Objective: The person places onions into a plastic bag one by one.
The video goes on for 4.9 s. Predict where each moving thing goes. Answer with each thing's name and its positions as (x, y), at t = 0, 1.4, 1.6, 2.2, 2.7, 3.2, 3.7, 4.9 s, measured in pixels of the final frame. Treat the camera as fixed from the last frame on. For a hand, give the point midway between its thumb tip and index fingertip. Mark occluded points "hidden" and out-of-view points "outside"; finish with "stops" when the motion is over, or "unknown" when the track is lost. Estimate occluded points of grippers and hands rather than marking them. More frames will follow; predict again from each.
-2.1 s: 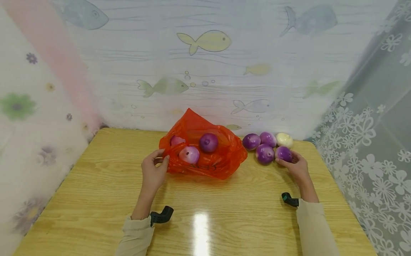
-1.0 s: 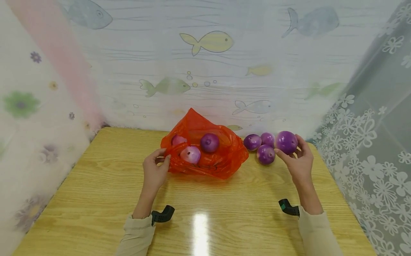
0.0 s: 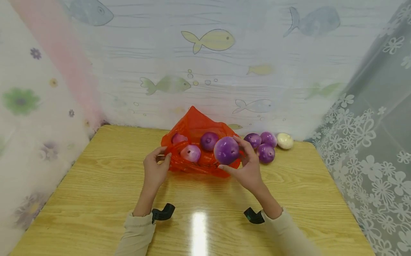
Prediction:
purple onion: (227, 150) (198, 136) (200, 135) (200, 136) (201, 136) (201, 139) stops
right hand: (225, 151) (194, 136) (196, 135) (195, 136) (195, 136) (197, 135) (198, 137) (260, 133)

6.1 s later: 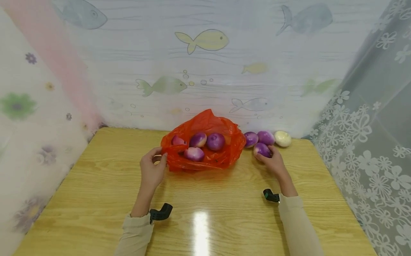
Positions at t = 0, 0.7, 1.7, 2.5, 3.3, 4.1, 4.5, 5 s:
purple onion with a white patch: (262, 151) (261, 153) (256, 147) (232, 150) (213, 135) (203, 143) (204, 146) (204, 149)
right hand: (260, 149) (260, 153) (254, 148) (230, 150) (211, 133) (201, 142) (201, 144) (201, 147)

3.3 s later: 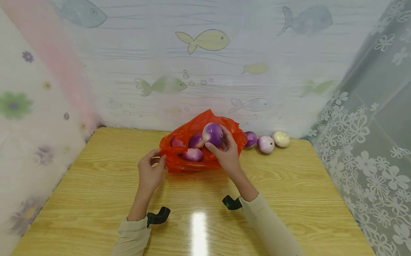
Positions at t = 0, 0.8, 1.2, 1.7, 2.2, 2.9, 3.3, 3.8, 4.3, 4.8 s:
purple onion with a white patch: (213, 135) (203, 143) (204, 146) (203, 150) stops
right hand: (211, 134) (201, 142) (201, 144) (201, 147) (201, 148) (205, 144) (210, 141) (232, 134) (254, 134) (262, 138)

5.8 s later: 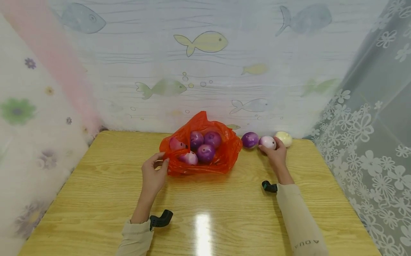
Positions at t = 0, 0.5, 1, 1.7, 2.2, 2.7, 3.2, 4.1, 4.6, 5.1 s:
pale lilac and white onion: (267, 144) (267, 144) (267, 144) (268, 145) (267, 143) (263, 137) (255, 134) (210, 147) (202, 147) (199, 142)
right hand: (266, 141) (265, 142) (264, 142) (267, 143) (264, 141) (261, 136) (253, 134) (207, 147) (199, 146) (197, 141)

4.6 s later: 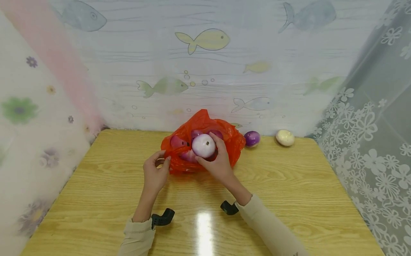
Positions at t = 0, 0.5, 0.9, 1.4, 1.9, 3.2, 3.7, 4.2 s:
pale lilac and white onion: (204, 146) (201, 141) (198, 138) stops
right hand: (201, 145) (199, 140) (195, 138) (188, 139) (192, 138) (199, 141) (224, 131) (248, 129)

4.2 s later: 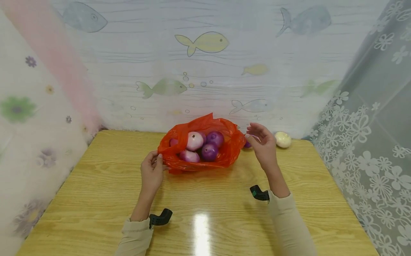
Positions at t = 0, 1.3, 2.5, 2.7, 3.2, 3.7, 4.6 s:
dark purple onion: (248, 143) (251, 140) (251, 142) (252, 142) (260, 126) (248, 120) (206, 138)
right hand: (246, 130) (250, 139) (248, 142) (250, 142) (257, 125) (246, 120) (205, 137)

